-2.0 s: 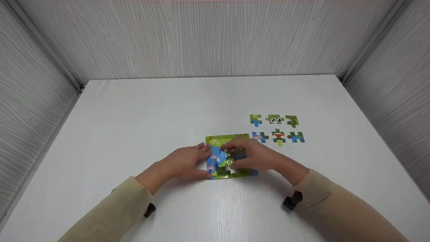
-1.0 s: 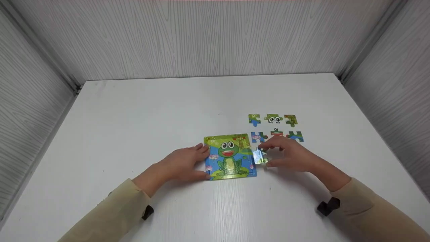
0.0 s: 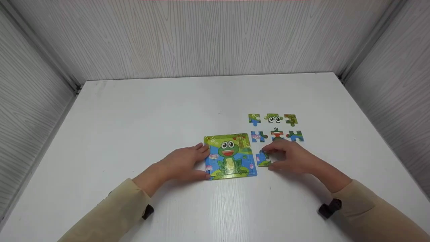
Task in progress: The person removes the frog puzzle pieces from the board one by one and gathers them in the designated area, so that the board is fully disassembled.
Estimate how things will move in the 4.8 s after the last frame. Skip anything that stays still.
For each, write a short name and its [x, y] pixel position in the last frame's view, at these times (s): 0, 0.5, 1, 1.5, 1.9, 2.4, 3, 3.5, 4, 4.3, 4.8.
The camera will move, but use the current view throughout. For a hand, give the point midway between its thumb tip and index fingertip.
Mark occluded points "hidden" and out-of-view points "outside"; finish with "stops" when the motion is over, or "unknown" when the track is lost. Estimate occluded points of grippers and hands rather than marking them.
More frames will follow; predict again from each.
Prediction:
right hand: [262, 156] [260, 155] [240, 154] [231, 161] [231, 161] stops

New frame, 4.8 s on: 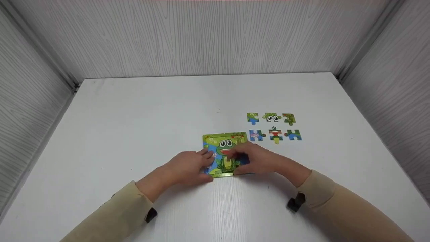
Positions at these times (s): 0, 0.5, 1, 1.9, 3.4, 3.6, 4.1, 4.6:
green frog belly puzzle piece: [228, 164] [229, 164] [232, 160] [258, 151] [281, 156] stops
right hand: [227, 163] [226, 160] [230, 156] [257, 148] [280, 154] stops

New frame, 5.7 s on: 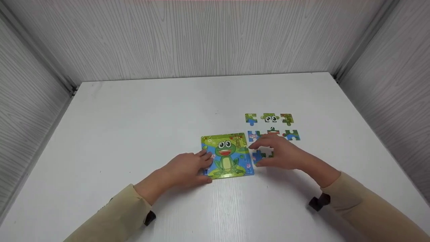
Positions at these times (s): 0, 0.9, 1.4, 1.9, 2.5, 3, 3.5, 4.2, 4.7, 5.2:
blue corner puzzle piece with green lily pad: [241, 166] [241, 166] [242, 165] [242, 165] [242, 163] [243, 162] [254, 155] [280, 149] [293, 146] [300, 148]
right hand: [250, 154] [237, 163] [236, 163] [237, 163] [238, 163] [239, 161] [251, 152] [275, 145] [288, 143] [294, 144]

